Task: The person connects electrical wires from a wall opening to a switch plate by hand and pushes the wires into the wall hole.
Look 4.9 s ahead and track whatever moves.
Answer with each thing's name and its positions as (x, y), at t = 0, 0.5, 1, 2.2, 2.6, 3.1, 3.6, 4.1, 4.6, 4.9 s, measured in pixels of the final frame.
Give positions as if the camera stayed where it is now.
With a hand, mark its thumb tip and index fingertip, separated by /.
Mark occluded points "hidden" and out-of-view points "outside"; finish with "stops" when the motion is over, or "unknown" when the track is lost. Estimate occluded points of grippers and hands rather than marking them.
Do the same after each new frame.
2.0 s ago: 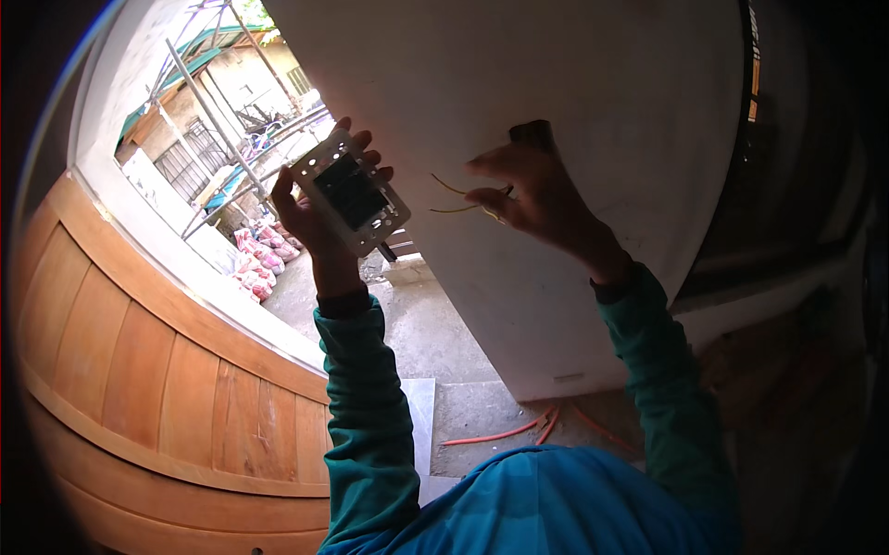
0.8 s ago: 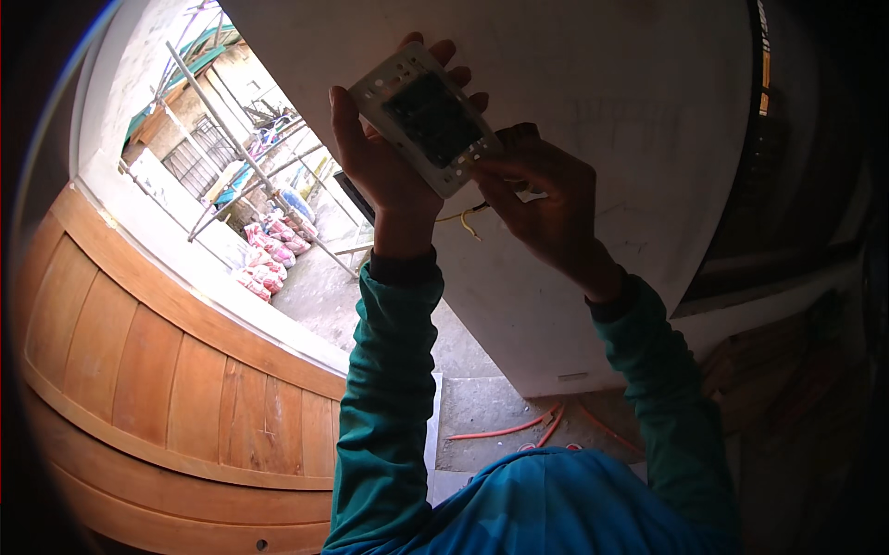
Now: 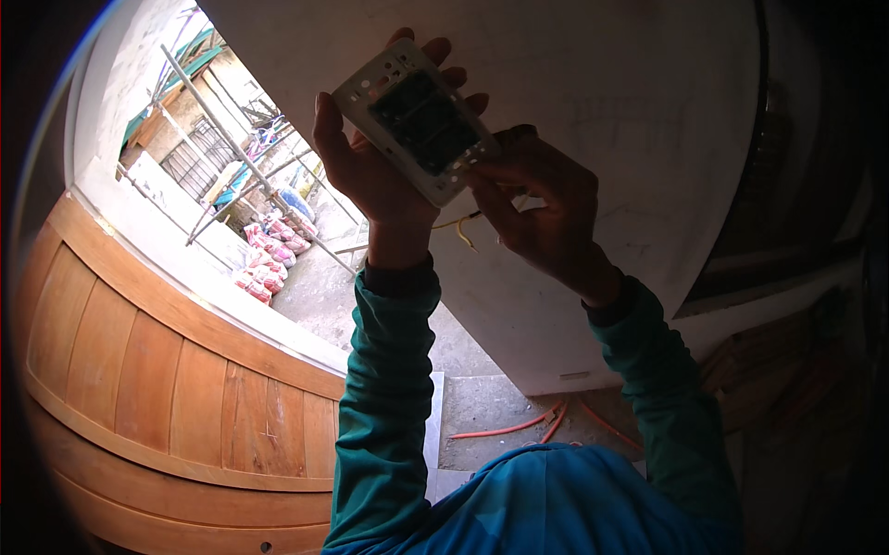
white switch plate with dark back: (418, 122) (415, 125) (421, 126) (421, 126) (393, 157) (444, 220) (437, 215) (448, 213) (445, 207) (430, 190)
yellow wire: hidden hidden hidden hidden (493, 151) (486, 168) (479, 184) (490, 184) (469, 168) (455, 159)
left hand: (307, 109)/(408, 33) (305, 113)/(383, 34) (309, 113)/(389, 31) (306, 119)/(385, 36) (304, 119)/(347, 76) (474, 163)/(479, 147) (444, 144)/(452, 131) (459, 143)/(471, 136) (445, 128)/(463, 120) (369, 104)/(440, 104)
right hand: (469, 185)/(477, 169) (468, 185)/(477, 171) (476, 185)/(485, 171) (477, 186)/(482, 171) (501, 172)/(503, 164) (478, 179)/(492, 168) (479, 400)/(476, 386) (475, 485)/(462, 479) (457, 164)/(460, 125) (464, 177)/(461, 165)

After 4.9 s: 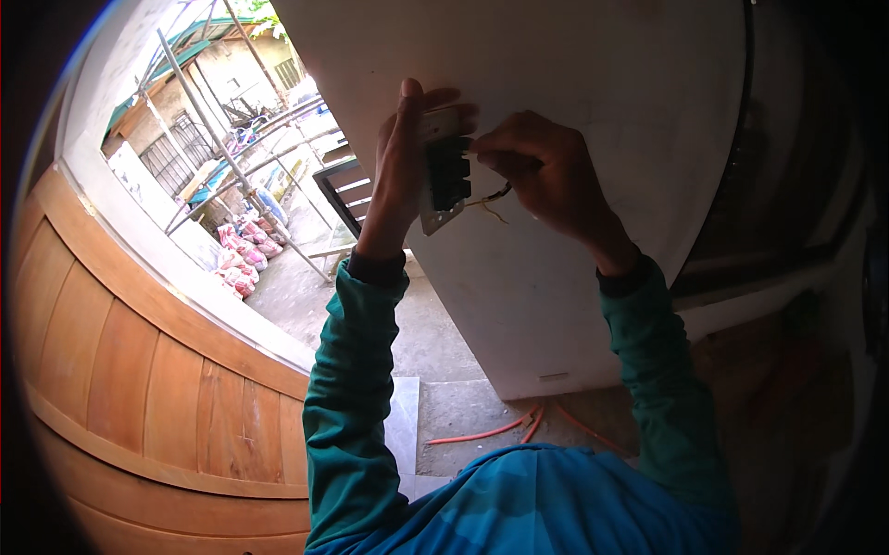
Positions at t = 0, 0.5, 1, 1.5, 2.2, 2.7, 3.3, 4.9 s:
white switch plate with dark back: (444, 172) (437, 174) (464, 186) (502, 163) (461, 198) (465, 185) (460, 186) (399, 156)
yellow wire: (474, 143) (471, 153) (495, 160) (492, 164) (487, 170) (487, 167) hidden (476, 140)
left hand: (401, 82)/(456, 96) (435, 103)/(463, 99) (448, 143)/(466, 117) (542, 211)/(489, 102) (466, 194)/(457, 132) (472, 188)/(458, 124) (470, 190)/(450, 123) (375, 121)/(405, 98)
right hand: (481, 160)/(479, 149) (483, 159)/(484, 147) (511, 165)/(510, 158) (546, 175)/(545, 163) (503, 173)/(505, 169) (502, 165)/(504, 164) (488, 172)/(491, 169) (551, 208)/(556, 186)

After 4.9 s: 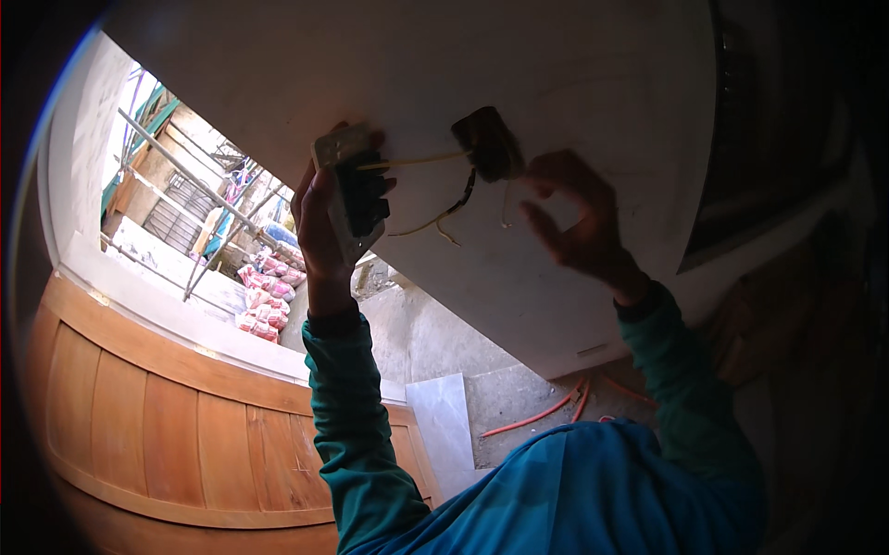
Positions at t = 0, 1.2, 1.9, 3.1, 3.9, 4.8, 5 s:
white switch plate with dark back: (353, 191) (357, 189) (358, 190) (380, 225) (405, 191) stops
yellow wire: (506, 198) (532, 98) (465, 180) (453, 174) (435, 179) (430, 166) hidden
left hand: (313, 168)/(343, 127) (311, 170)/(345, 131) (300, 168)/(346, 125) (374, 223)/(365, 157) (398, 234)/(388, 145) (397, 233)/(410, 140) (393, 228)/(402, 134)
right hand: (529, 202)/(527, 177) (544, 88)/(535, 77) (481, 202)/(478, 188) (448, 203)/(443, 175) (454, 185)/(448, 180) (441, 182)/(441, 178) (434, 179)/(436, 176)

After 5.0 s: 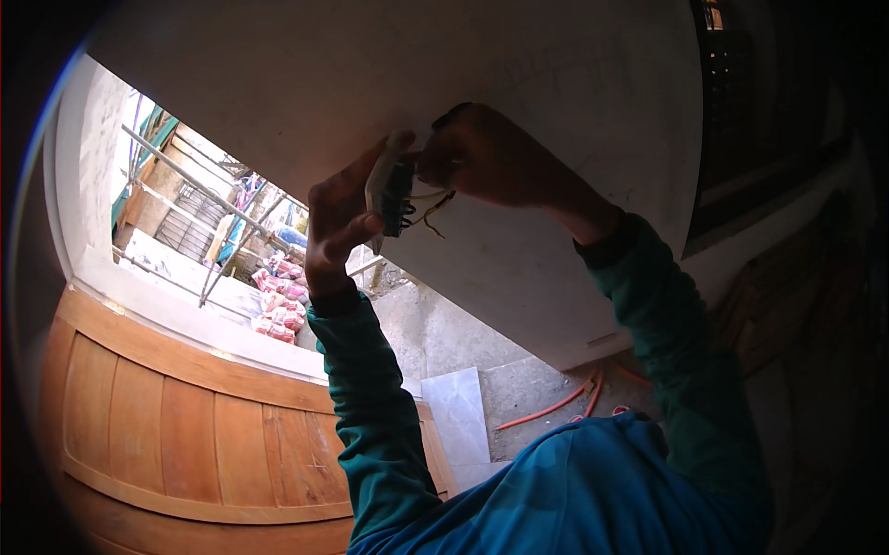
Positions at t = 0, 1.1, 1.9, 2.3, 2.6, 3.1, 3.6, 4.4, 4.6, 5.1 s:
white switch plate with dark back: (390, 193) (384, 194) (365, 191) (368, 190) (370, 187) (372, 187) (369, 172) (377, 181) stops
left hand: (382, 225)/(389, 135) (371, 213)/(376, 135) (330, 137)/(394, 146) (335, 134)/(396, 144) (341, 140)/(395, 135) (344, 141)/(392, 138) (350, 121)/(392, 130) (353, 170)/(379, 122) (352, 177)/(378, 136) (338, 146)/(391, 142)
right hand: (423, 176)/(426, 172) (425, 167)/(426, 165) (434, 191)/(426, 161) (426, 184)/(424, 152) (444, 180)/(429, 171) (417, 185)/(424, 165) (423, 157)/(418, 145) (416, 176)/(416, 161) (424, 177)/(421, 169) (423, 178)/(420, 161)

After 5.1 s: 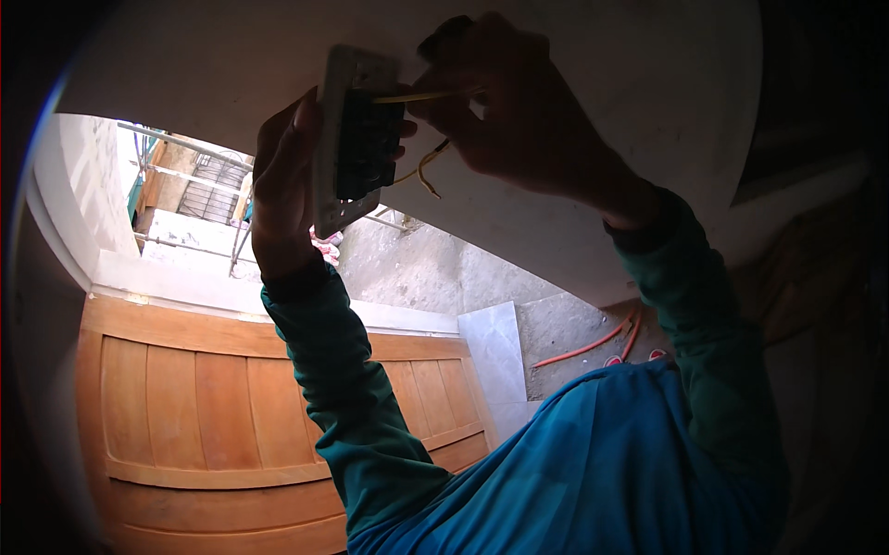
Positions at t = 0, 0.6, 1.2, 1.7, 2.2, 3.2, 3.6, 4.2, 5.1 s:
white switch plate with dark back: (358, 139) (364, 141) (361, 153) (367, 151) (369, 162) (396, 163) (345, 128) (333, 110) (353, 111)
yellow wire: (417, 93) (412, 102) (407, 111) (407, 118) (414, 123) (438, 139) (404, 66) stops
forked yellow wire with black tape: (420, 168) (420, 168) (420, 168) (420, 168) (420, 168) (420, 168) (420, 168) (442, 163) (497, 140)
left hand: (297, 104)/(375, 83) (355, 158)/(360, 67) (314, 140)/(366, 89) (346, 143)/(362, 81) (335, 156)/(355, 89) (403, 191)/(371, 98) (303, 124)/(329, 73) (277, 102)/(335, 52) (294, 103)/(347, 53)
right hand: (419, 120)/(413, 100) (434, 113)/(425, 100) (433, 114)/(422, 107) (415, 126)/(408, 105) (421, 132)/(421, 119) (448, 131)/(434, 126) (483, 172)/(486, 140) (459, 162)/(461, 143) (539, 151)/(539, 144)

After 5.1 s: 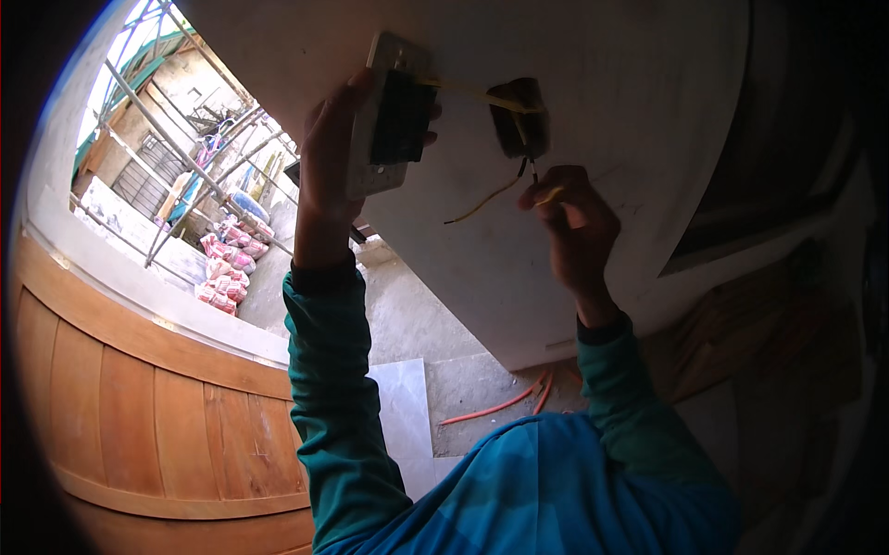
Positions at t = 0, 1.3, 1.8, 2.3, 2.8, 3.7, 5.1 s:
white switch plate with dark back: (393, 117) (431, 146) (425, 145) (408, 176) (413, 180) (421, 177) (400, 156)
forked yellow wire with black tape: (522, 182) (477, 193) (467, 192) (474, 189) (467, 193) (448, 196) (471, 166)
left hand: (353, 83)/(405, 63) (367, 150)/(413, 116) (368, 144)/(409, 107) (340, 149)/(409, 115) (366, 141)/(423, 125) (413, 157)/(435, 134) (358, 114)/(417, 97)
right hand: (540, 201)/(536, 196) (467, 211)/(478, 209) (466, 210)/(477, 208) (498, 199)/(492, 184) (493, 197)/(484, 183) (459, 202)/(452, 183) (449, 225)/(451, 204)

